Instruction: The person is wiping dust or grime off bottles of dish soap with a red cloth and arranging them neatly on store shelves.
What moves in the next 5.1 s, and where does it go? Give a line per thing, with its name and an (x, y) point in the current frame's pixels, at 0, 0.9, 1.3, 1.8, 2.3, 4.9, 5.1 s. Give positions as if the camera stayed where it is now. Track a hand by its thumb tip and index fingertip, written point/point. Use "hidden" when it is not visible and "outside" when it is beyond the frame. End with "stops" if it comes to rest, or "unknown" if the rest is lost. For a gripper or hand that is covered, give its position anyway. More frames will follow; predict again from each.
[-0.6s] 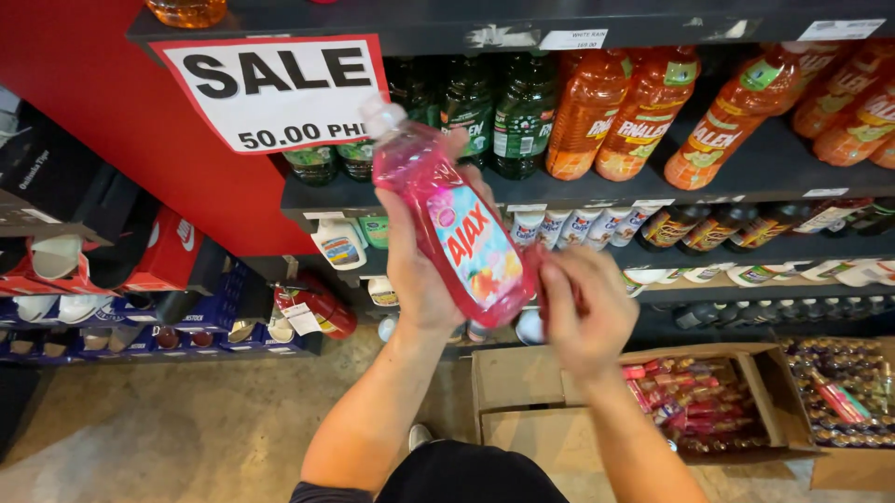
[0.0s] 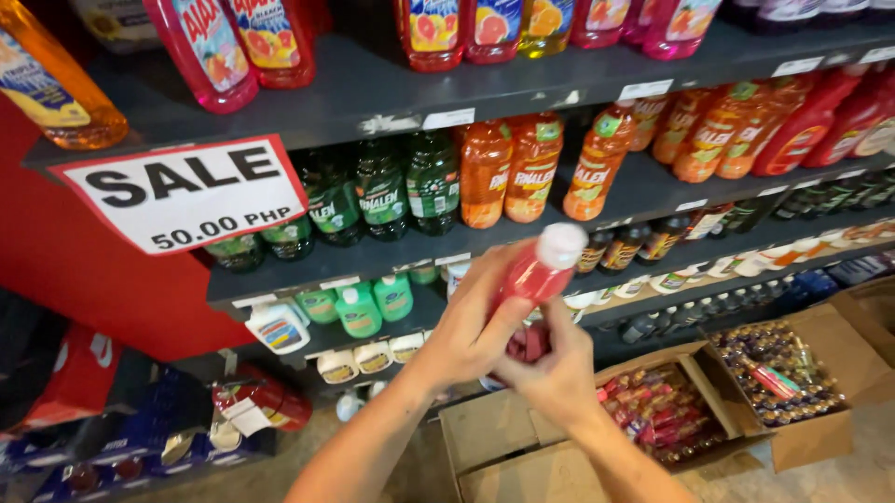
pink Ajax dish soap bottle: (534, 286) (632, 2) outside (610, 4) stops
red cloth: (529, 342) (608, 90) (612, 89) (677, 98) (676, 95) (317, 111) (316, 153)
left hand: (527, 302)/(523, 238) (411, 105)/(368, 78) (409, 105)/(367, 86) stops
right hand: (491, 344)/(520, 294) (591, 47)/(646, 48) (586, 49)/(647, 54) (674, 41)/(689, 5) (667, 40)/(697, 4) (282, 79)/(291, 23) (298, 129)/(308, 103)

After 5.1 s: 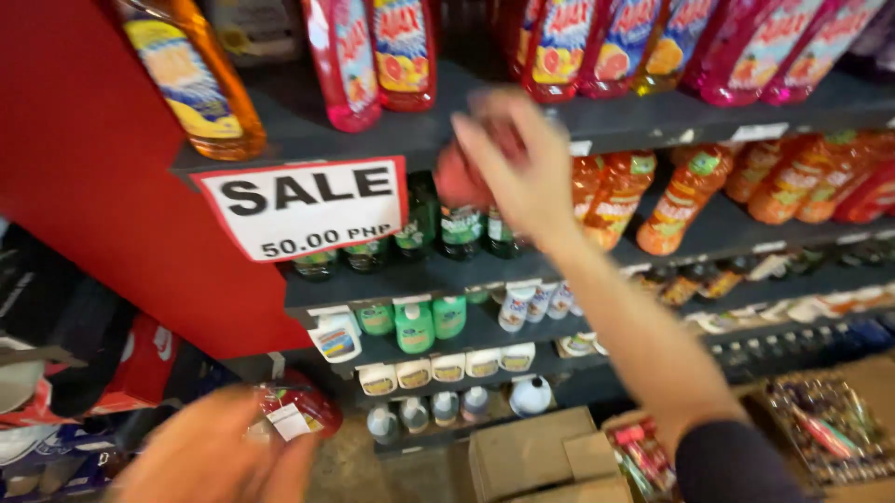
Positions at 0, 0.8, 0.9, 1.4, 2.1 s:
red cloth: (473, 165) (615, 446) (625, 457) (608, 358) hidden
pink Ajax dish soap bottle: (344, 59) (320, 10) (312, 15) (513, 328) (575, 344)
left hand: (323, 398)/(272, 390) (349, 49)/(325, 45) (346, 48)/(328, 38) (475, 329)/(508, 304) (507, 352)/(564, 316)
right hand: (462, 140)/(474, 116) (646, 425)/(612, 419) (640, 452)/(628, 431) (631, 350)/(628, 326) (577, 355)/(595, 328)

